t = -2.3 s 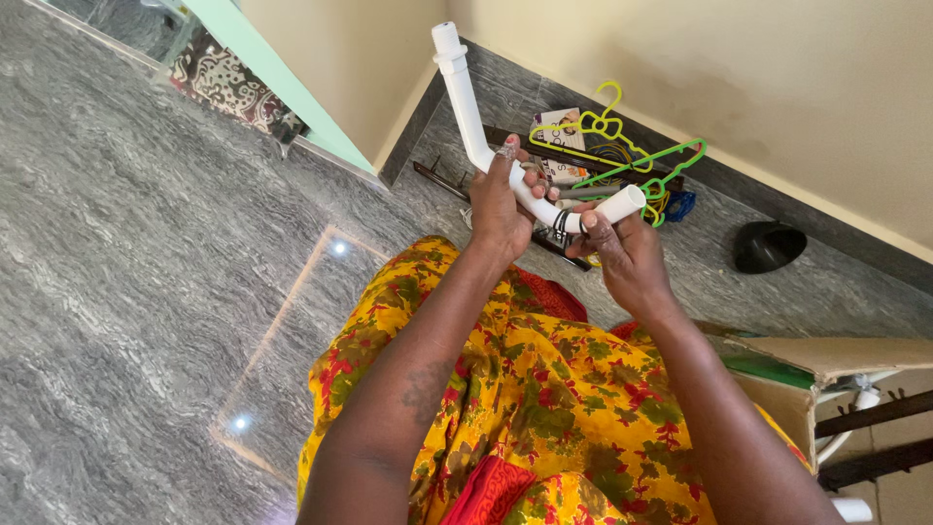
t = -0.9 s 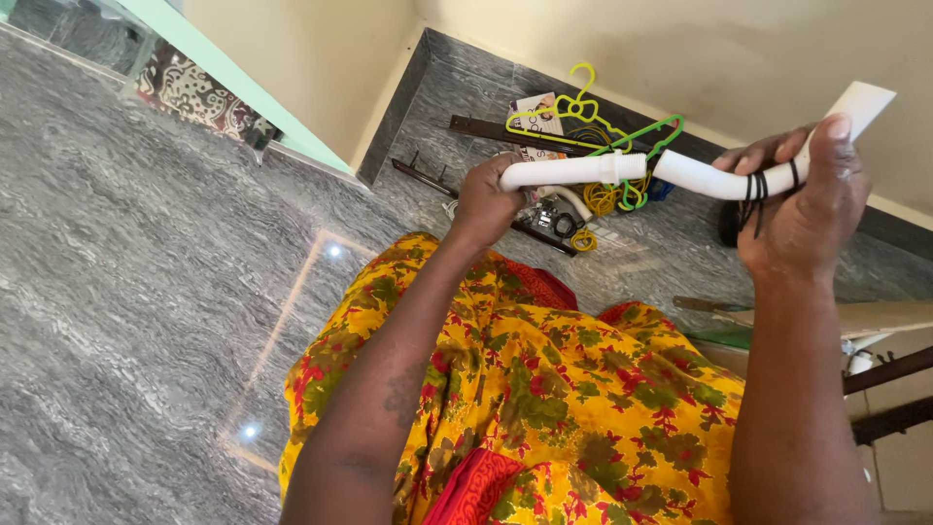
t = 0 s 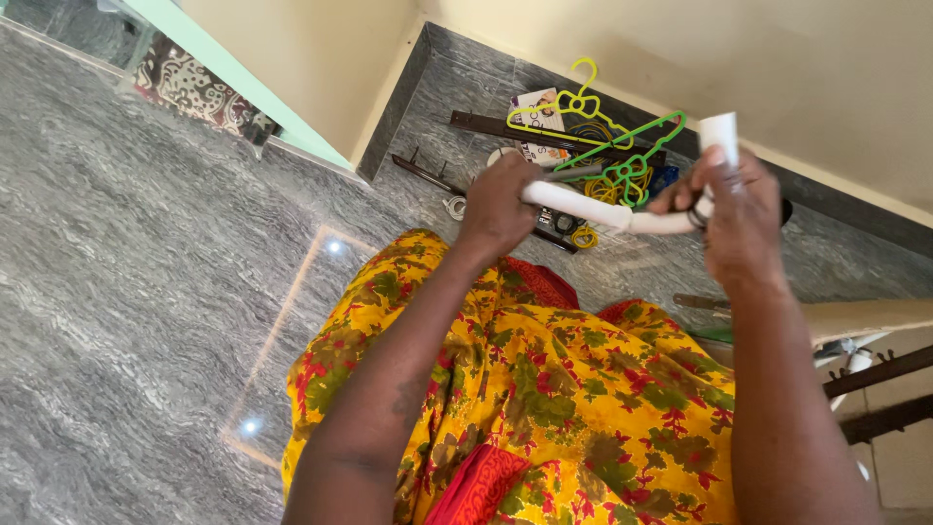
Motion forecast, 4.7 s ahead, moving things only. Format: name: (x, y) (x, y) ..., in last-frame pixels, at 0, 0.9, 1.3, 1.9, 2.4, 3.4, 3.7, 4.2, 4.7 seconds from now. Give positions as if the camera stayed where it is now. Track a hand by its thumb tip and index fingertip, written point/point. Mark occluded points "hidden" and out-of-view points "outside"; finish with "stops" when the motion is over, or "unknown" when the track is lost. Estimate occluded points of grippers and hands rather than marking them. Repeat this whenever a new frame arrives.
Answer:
white bent pipe with threaded fitting: (554, 197) (561, 195) (555, 179) (551, 186) (526, 208) (436, 239) (441, 227) (435, 222) (562, 225)
white curved pipe wrapped with black wire: (692, 219) (663, 206) (643, 202) (627, 194) (597, 199) (617, 307) (617, 301) (605, 290) (608, 256)
left hand: (527, 203)/(541, 184) (567, 211)/(560, 181) (585, 183)/(583, 153) (550, 198)/(563, 162) (544, 221)/(552, 185) (515, 261)/(531, 249) (515, 265)/(517, 260) (511, 250)/(532, 228) (578, 176)/(569, 153)
right hand: (707, 153)/(694, 178) (624, 185)/(630, 176) (620, 156)/(611, 158) (602, 199)/(611, 166) (583, 220)/(581, 187) (548, 268)/(551, 253) (542, 254)/(540, 279) (550, 232)/(540, 249) (601, 194)/(593, 186)

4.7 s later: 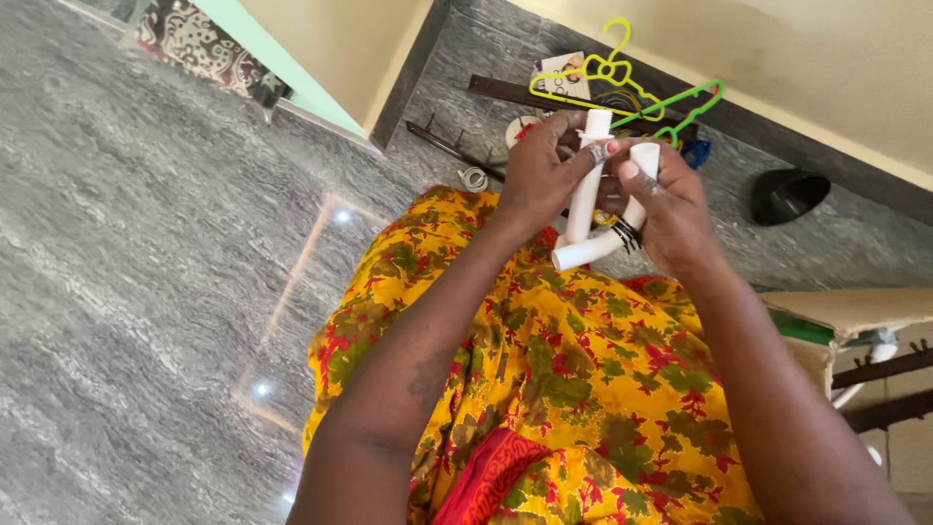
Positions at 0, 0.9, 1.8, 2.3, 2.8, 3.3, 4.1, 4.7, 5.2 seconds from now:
white bent pipe with threaded fitting: (583, 201) (558, 111) hidden hidden hidden hidden hidden hidden hidden
white curved pipe wrapped with black wire: (624, 233) (659, 173) (646, 224) stops
bunch of metal clamps: (560, 180) (560, 180) (560, 180) (560, 180) (560, 180) (560, 180) (560, 174) (570, 161) (644, 110)
left hand: (604, 147)/(594, 122) (566, 101)/(536, 80) (539, 226)/(523, 203) (548, 223)/(531, 198) (538, 207)/(524, 180) (520, 222)/(512, 188) (528, 231)/(516, 208) (520, 226)/(507, 201) (634, 167)/(611, 75)
right hand: (629, 167)/(619, 158) (672, 150)/(696, 125) unknown

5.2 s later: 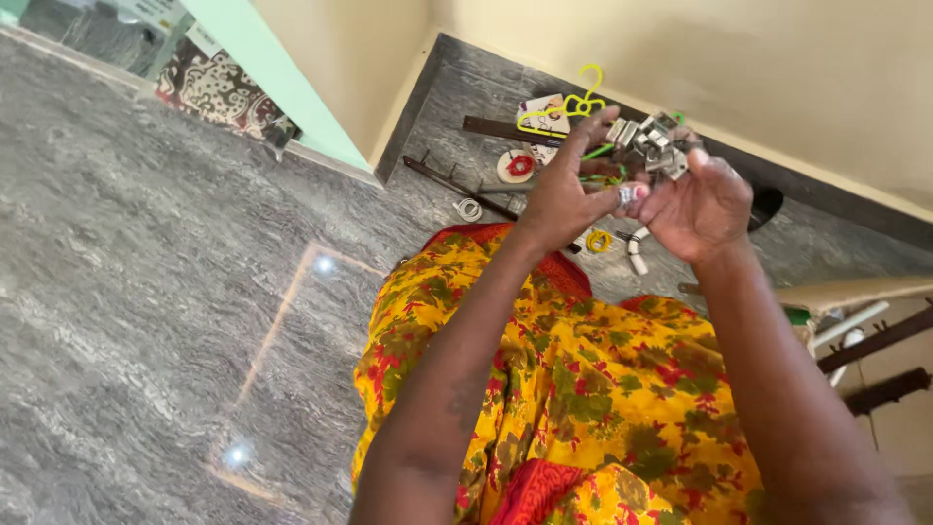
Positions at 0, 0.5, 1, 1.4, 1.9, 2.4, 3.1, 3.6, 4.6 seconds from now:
bunch of metal clamps: (650, 144) (646, 132) (655, 131) (673, 125) (677, 132) (664, 129) (664, 143) (676, 139) (654, 150)
left hand: (636, 194)/(607, 115) (594, 139)/(605, 137) (602, 137)/(621, 157) (622, 157)/(627, 166) (629, 161)/(627, 173) (619, 164)/(615, 138) (623, 177)/(621, 137) (635, 184)/(627, 119) (610, 145)/(602, 119)
right hand: (698, 158)/(669, 143) (704, 157)/(644, 141) (675, 153)/(656, 157) (702, 148)/(671, 164) (699, 156)/(662, 175) (678, 165)/(696, 132) (646, 186)/(679, 131) (688, 175)/(689, 130) (677, 162)/(651, 143)

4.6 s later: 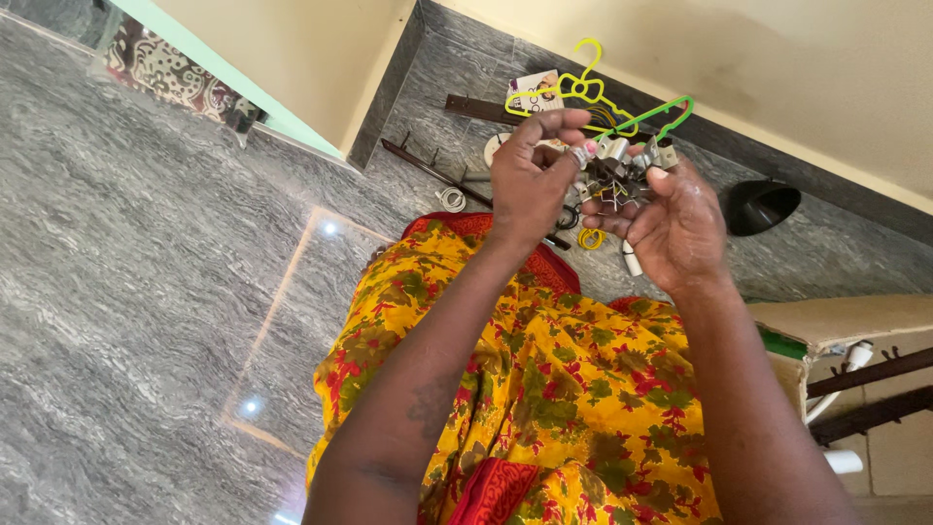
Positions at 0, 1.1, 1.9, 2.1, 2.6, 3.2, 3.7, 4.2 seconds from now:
bunch of metal clamps: (622, 169) (622, 174) (620, 163) (624, 167) (636, 168) (635, 163) (640, 183) (645, 194)
left hand: (590, 149)/(583, 118) (599, 146)/(587, 149) (580, 140)/(579, 151) (588, 145)/(581, 161) (600, 147)/(605, 170) (622, 179)/(614, 167) (634, 205)/(625, 178) (601, 186)/(596, 126)
right hand: (660, 174)/(634, 149) (691, 154)/(622, 166) (638, 177)/(634, 172) (659, 169)/(647, 188) (688, 162)/(690, 207) (685, 161)/(662, 185) (672, 167)/(679, 158) (680, 158)/(689, 162)

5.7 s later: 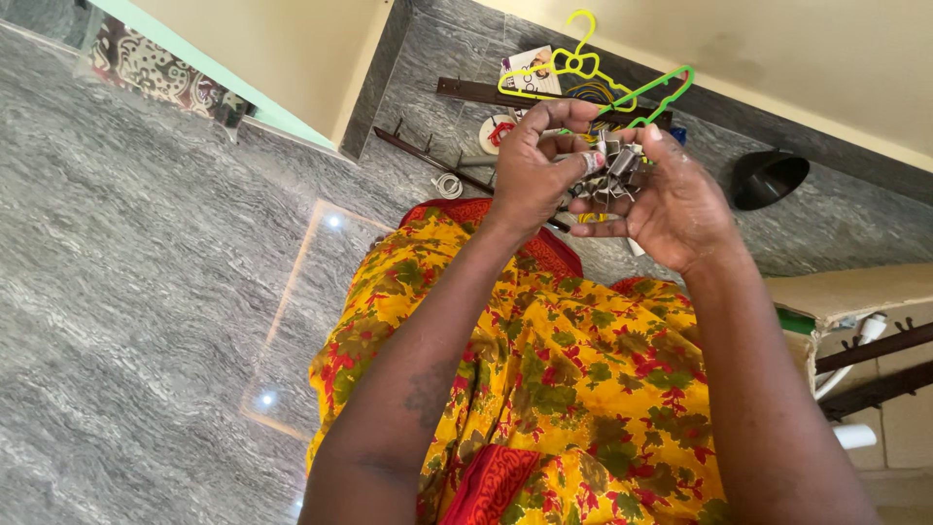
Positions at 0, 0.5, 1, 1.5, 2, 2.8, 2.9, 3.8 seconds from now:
bunch of metal clamps: (612, 169) (631, 180) (675, 184) (587, 182) (599, 164) (622, 167) (624, 174) (609, 169)
left hand: (598, 159)/(590, 114) (581, 138)/(576, 106) (577, 137)/(607, 182) (554, 126)/(594, 137) (550, 129)/(593, 143) (577, 169)/(569, 182) (576, 183)/(566, 203) (571, 204)/(566, 155)
right hand: (658, 131)/(618, 139) (682, 116)/(622, 141) (748, 113)/(667, 147) (674, 115)/(611, 141) (706, 114)/(635, 122) (676, 105)/(620, 125) (663, 114)/(616, 130) (677, 114)/(621, 122)

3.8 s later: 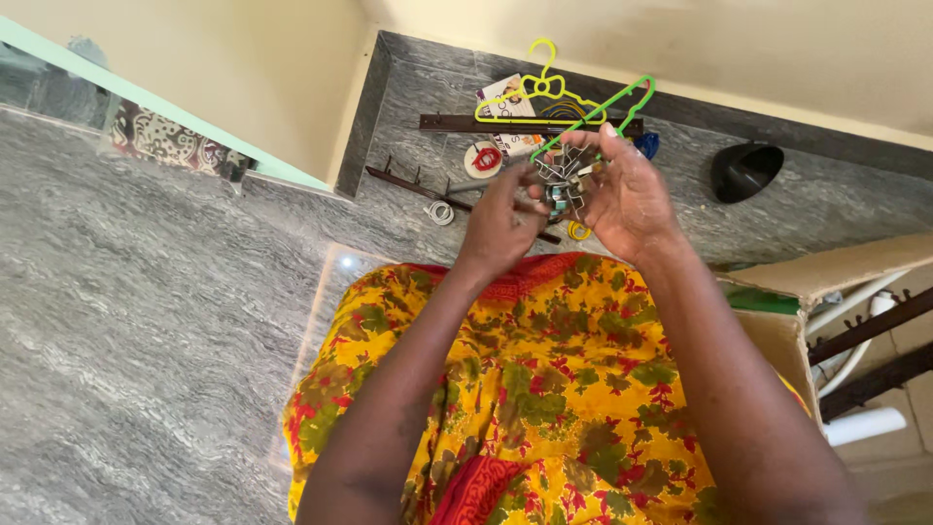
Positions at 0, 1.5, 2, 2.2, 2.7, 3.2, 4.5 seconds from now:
bunch of metal clamps: (563, 182) (523, 169) (519, 168) (504, 173) (495, 181) (505, 171) (520, 180)
left hand: (540, 218)/(530, 173) (508, 173)/(488, 147) (519, 188)/(505, 142) (516, 184)/(492, 148) (505, 186)/(477, 162) (509, 187)/(481, 150) (519, 176)/(513, 151)
right hand: (614, 126)/(568, 138) (535, 191)/(540, 150) (533, 194)/(546, 155) (526, 188)/(529, 157) (524, 188)/(537, 157) (536, 177)/(531, 159) (534, 184)/(545, 153)

